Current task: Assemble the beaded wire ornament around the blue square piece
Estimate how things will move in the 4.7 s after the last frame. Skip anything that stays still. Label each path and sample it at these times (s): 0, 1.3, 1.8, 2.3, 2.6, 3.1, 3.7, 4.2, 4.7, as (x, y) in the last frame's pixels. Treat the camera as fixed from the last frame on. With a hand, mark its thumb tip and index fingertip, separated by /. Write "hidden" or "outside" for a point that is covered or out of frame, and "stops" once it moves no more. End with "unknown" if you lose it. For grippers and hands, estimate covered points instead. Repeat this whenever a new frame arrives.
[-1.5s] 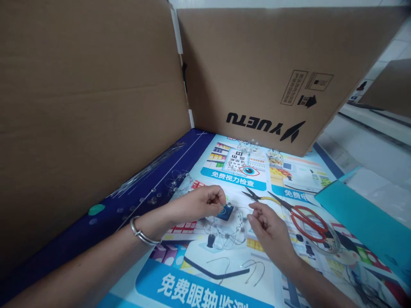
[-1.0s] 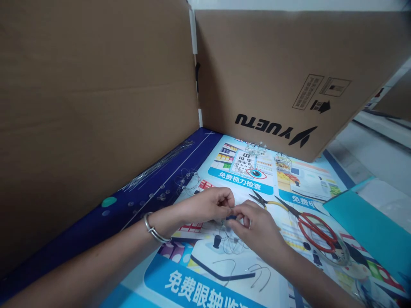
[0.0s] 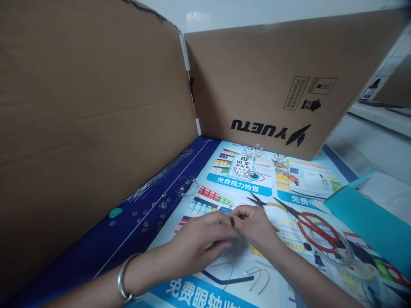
beaded wire ornament: (238, 241) (231, 234) (228, 236) (225, 236) (225, 235) (224, 233) stops
left hand: (227, 243)/(238, 239) (220, 245)/(218, 247) (221, 234)/(219, 223) (217, 233)/(219, 221) (216, 234)/(219, 221) (214, 232)/(215, 220) (214, 231)/(215, 218) (215, 229)/(216, 215) (216, 228)/(219, 214)
right hand: (231, 216)/(231, 224) (231, 216)/(235, 226) (228, 218)/(230, 227) (224, 220)/(227, 230) (226, 219)/(228, 230) (229, 220)/(229, 229) (228, 221)/(229, 230) (226, 221)/(227, 233) (229, 223)/(228, 234)

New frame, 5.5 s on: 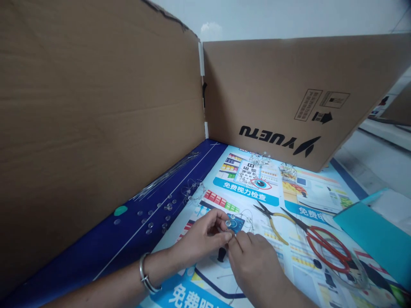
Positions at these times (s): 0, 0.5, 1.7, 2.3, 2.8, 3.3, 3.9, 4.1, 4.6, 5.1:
beaded wire ornament: (229, 228) (230, 234) (230, 244) (229, 245) (229, 245) (229, 245) (230, 246) (230, 246) (228, 247) (227, 251)
left hand: (232, 235)/(230, 222) (231, 229)/(228, 222) (225, 225)/(224, 223) (227, 226)/(226, 225) (229, 226)/(227, 226) (229, 227)/(227, 226) (230, 228)/(227, 227) (229, 225)/(226, 225) (226, 227)/(225, 225) (228, 229)/(224, 225)
right hand: (235, 248)/(230, 243) (241, 236)/(237, 234) (247, 231)/(238, 226) (241, 235)/(235, 230) (243, 237)/(236, 234) (244, 239)/(237, 240) (244, 238)/(238, 238) (246, 233)/(238, 233) (247, 238)/(233, 242) (243, 244)/(234, 247)

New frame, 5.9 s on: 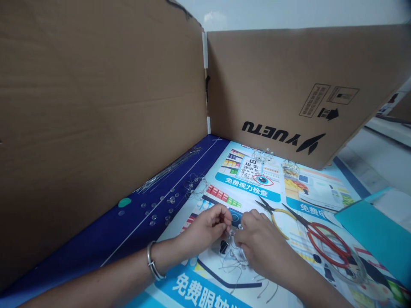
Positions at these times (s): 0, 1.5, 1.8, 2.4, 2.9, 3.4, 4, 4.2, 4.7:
left hand: (229, 226)/(230, 222) (222, 218)/(226, 217) (222, 219)/(226, 218) (225, 218)/(228, 218) (229, 228)/(227, 222) (228, 225)/(224, 225) (229, 229)/(228, 229) (229, 229)/(229, 228) (234, 228)/(230, 226)
right hand: (243, 245)/(242, 249) (243, 240)/(237, 240) (242, 239)/(237, 241) (242, 238)/(236, 238) (243, 235)/(240, 237) (246, 231)/(239, 234) (243, 233)/(239, 221) (246, 229)/(240, 220) (248, 228)/(240, 216)

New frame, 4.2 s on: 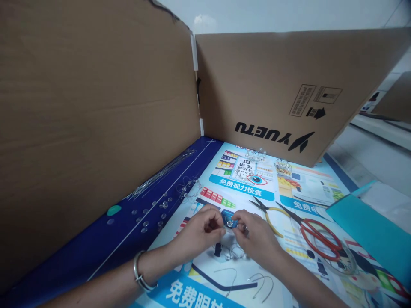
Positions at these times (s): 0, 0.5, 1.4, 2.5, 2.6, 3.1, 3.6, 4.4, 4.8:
left hand: (222, 231)/(222, 229) (227, 229)/(223, 227) (225, 226)/(221, 226) (226, 226)/(223, 214) (224, 225)/(224, 217) (224, 222)/(223, 218) stops

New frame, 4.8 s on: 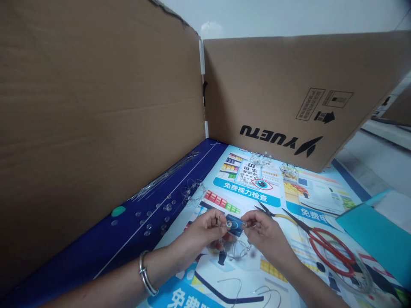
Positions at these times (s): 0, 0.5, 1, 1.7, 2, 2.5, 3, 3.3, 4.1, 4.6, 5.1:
left hand: (229, 226)/(226, 226) (230, 227)/(226, 227) (230, 227)/(227, 223) (230, 227)/(228, 225) (231, 227)/(229, 220) stops

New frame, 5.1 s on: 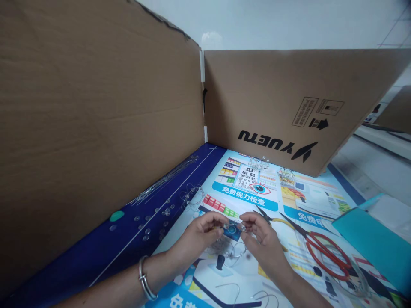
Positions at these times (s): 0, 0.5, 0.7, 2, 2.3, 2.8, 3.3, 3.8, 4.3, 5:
left hand: (227, 231)/(229, 224) (226, 231)/(229, 224) (227, 230)/(229, 224) (225, 220)/(224, 226) (224, 221)/(222, 226) (224, 220)/(223, 225) (224, 221)/(223, 226) (225, 222)/(224, 226) (225, 224)/(224, 226) (222, 220)/(220, 228)
right hand: (244, 233)/(242, 218) (246, 234)/(243, 223) (245, 234)/(243, 222) (251, 219)/(244, 218) (249, 219)/(246, 219) (247, 226)/(247, 231) (249, 224)/(247, 222) (253, 220)/(249, 221) (255, 218)/(251, 219) (253, 221)/(251, 221)

